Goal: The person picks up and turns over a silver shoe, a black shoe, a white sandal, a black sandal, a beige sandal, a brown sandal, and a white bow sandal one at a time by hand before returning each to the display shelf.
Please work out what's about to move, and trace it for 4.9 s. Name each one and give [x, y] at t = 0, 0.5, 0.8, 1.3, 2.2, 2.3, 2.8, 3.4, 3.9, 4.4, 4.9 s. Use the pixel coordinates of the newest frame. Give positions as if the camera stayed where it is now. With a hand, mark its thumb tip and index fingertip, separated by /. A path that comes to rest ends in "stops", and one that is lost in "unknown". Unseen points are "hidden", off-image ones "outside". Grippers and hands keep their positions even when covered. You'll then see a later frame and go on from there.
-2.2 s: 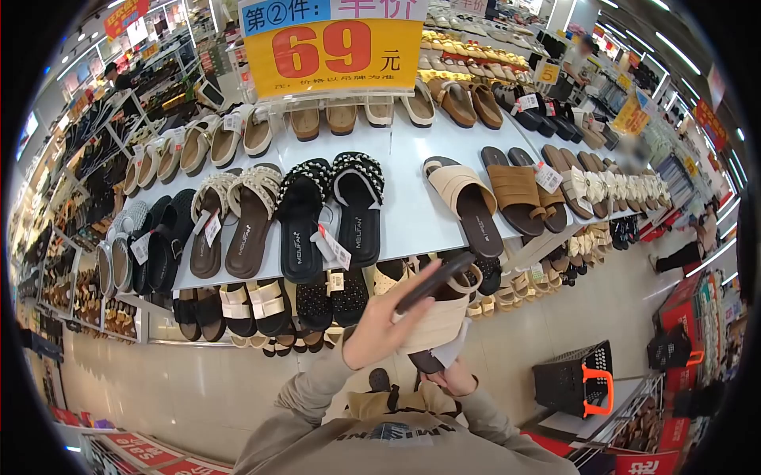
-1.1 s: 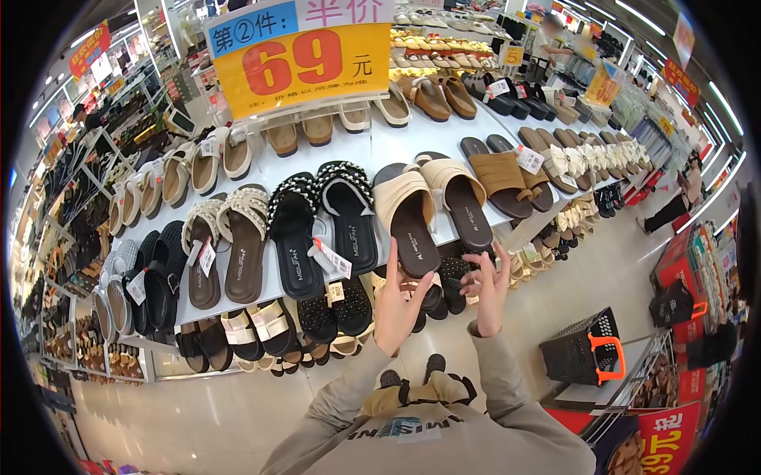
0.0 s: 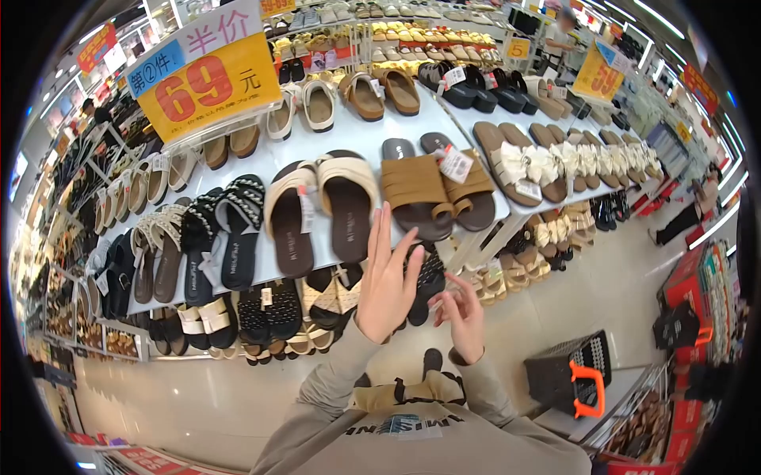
brown toe-loop sandal: [414, 188] [402, 188] [373, 220] [400, 307] [391, 335] [389, 335] [417, 317] [465, 306] [510, 281] [498, 242] [472, 178]
brown toe-loop sandal with price tag: [461, 180] [461, 180] [461, 180] [461, 180] [461, 180] [461, 180] [461, 180] [461, 180] [461, 180] [426, 253] [404, 276]
left hand: [422, 253]/[416, 233] [438, 203]/[417, 185] [427, 253]/[400, 220] [404, 364]/[389, 347] [344, 346]/[343, 330] [325, 327]/[324, 302] [380, 317]/[383, 303] [470, 273]/[474, 257] [485, 215]/[465, 209] [458, 292]/[445, 280] [436, 343]/[425, 332]
right hand: [448, 295]/[448, 275] [509, 287]/[498, 277] [505, 287]/[491, 279] [478, 252]/[455, 240] [436, 328]/[436, 312] [447, 343]/[455, 325] [465, 324]/[465, 313] [503, 333]/[491, 325] [540, 328]/[529, 312] [536, 297]/[525, 272] [507, 234]/[476, 239]

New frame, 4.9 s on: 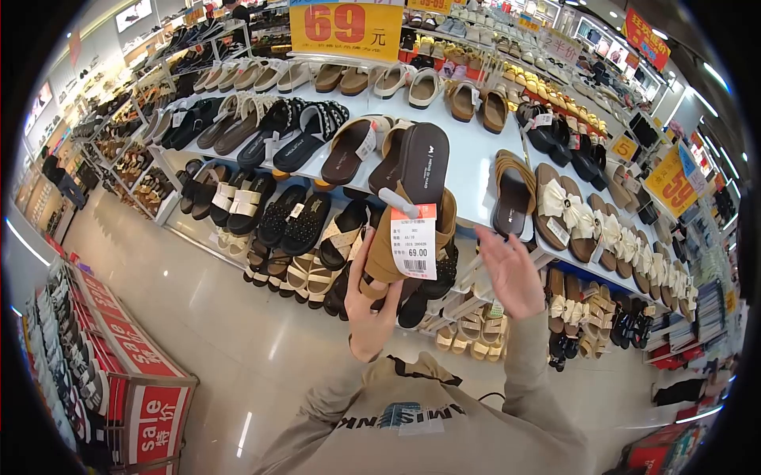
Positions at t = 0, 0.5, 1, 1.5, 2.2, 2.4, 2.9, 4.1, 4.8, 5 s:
brown toe-loop sandal with price tag: [411, 214] [449, 217] [434, 225] [416, 260] [431, 249] [433, 244] [447, 218] [460, 173] stops
left hand: [402, 277]/[398, 252] [420, 273]/[427, 265] [394, 271]/[396, 270] [360, 235]/[356, 203] [441, 199]/[445, 175] [440, 191]/[447, 178] [434, 200]/[431, 158] [445, 217]/[456, 201] [565, 243]/[565, 225] [569, 239]/[564, 220]
right hand: [516, 236]/[488, 228] [482, 223]/[466, 207] [477, 213]/[460, 199] [497, 258]/[492, 247] [431, 301]/[425, 295] [443, 293]/[430, 287] [452, 254]/[431, 257] [477, 265]/[464, 254] [534, 324]/[519, 315] [540, 335]/[525, 328]

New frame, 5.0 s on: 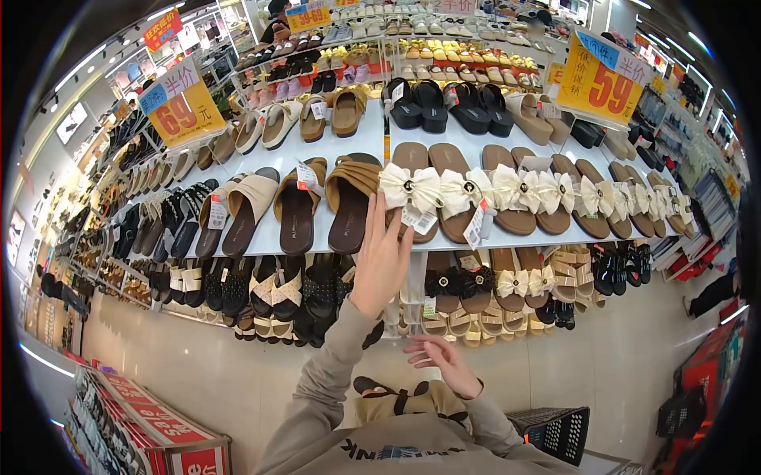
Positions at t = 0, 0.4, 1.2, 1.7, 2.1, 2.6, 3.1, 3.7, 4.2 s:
white bow sandal: [411, 190] [402, 189] [435, 330] [469, 313] [470, 311] [452, 328] [458, 324] [471, 319] [513, 326]
left hand: [413, 231]/[405, 210] [401, 210]/[392, 191] [393, 373]/[411, 353] [396, 322]/[400, 292] [403, 290]/[413, 273] [431, 298]/[430, 281] [432, 288]/[432, 275] [449, 262]/[454, 254] [479, 226]/[465, 211]
right hand: [431, 345]/[417, 339] [468, 349]/[452, 342] [531, 281]/[487, 284] [536, 292]/[515, 290] [530, 304]/[512, 312] [475, 341]/[466, 338] [478, 338]/[475, 336] [495, 343]/[484, 336] [536, 354]/[517, 349]

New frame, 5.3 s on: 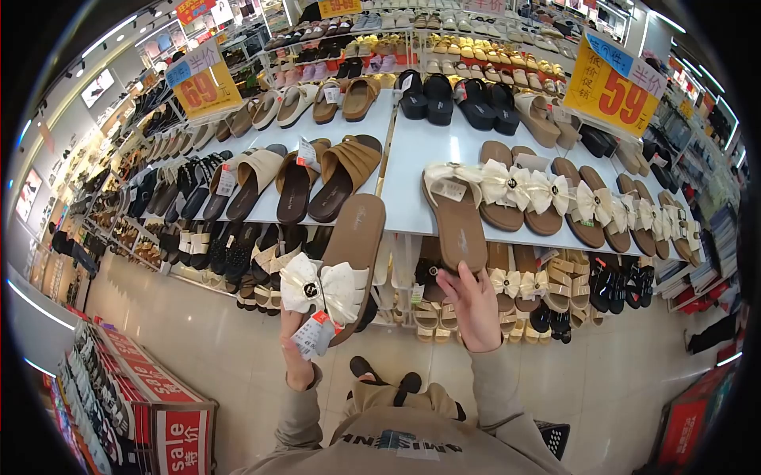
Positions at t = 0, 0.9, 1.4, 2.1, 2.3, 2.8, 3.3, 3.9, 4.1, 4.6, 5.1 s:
white bow sandal: [457, 216] [453, 194] stops
white bow sandal with red price tag: [341, 271] [404, 291] [421, 287] [403, 262] [406, 261] [408, 254] [383, 316] [402, 329] [396, 325] [398, 309] [414, 243]
left hand: [281, 336]/[299, 291] [271, 304]/[341, 286] [318, 305]/[370, 295] [384, 335]/[374, 302] [403, 325]/[375, 290] [408, 324]/[380, 293] [300, 347]/[302, 288] [368, 309]/[354, 259] [347, 293]/[347, 260] [347, 273]/[367, 260] [373, 280]/[377, 258]
right hand: [468, 268]/[461, 254] [468, 252]/[447, 280] [486, 244]/[461, 257] [424, 195]/[425, 211] [431, 193]/[430, 209] [437, 189]/[436, 207] [458, 287]/[445, 277] [458, 336]/[444, 338] [439, 358]/[440, 348] [441, 356]/[425, 355] [420, 297]/[414, 286]

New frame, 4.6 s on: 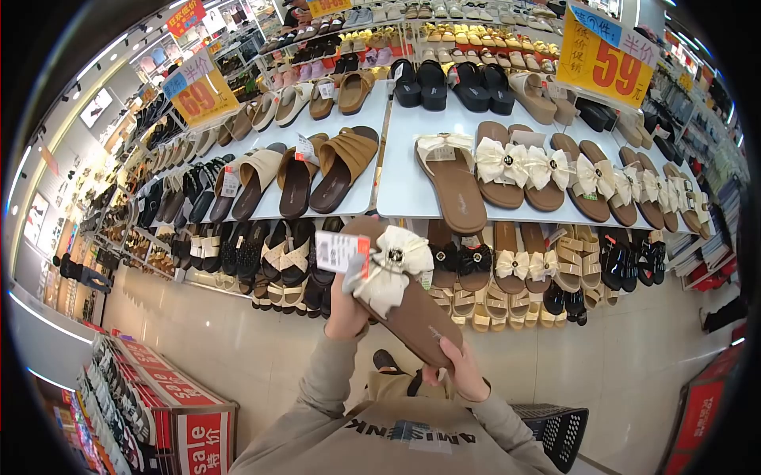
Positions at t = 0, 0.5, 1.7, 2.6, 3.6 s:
white bow sandal: [451, 182] [451, 182] [451, 182] [427, 148] [481, 141]
white bow sandal with red price tag: [398, 291] [410, 225] [380, 166] [387, 153] [455, 142]
left hand: [347, 260]/[367, 246] [373, 265]/[378, 244] [380, 225]/[374, 198] [392, 226]/[374, 191] [531, 183]/[518, 161]
right hand: [446, 338]/[431, 339] [421, 280]/[417, 270] [397, 218]/[378, 235] [436, 206]/[461, 198] [559, 267]/[547, 262]

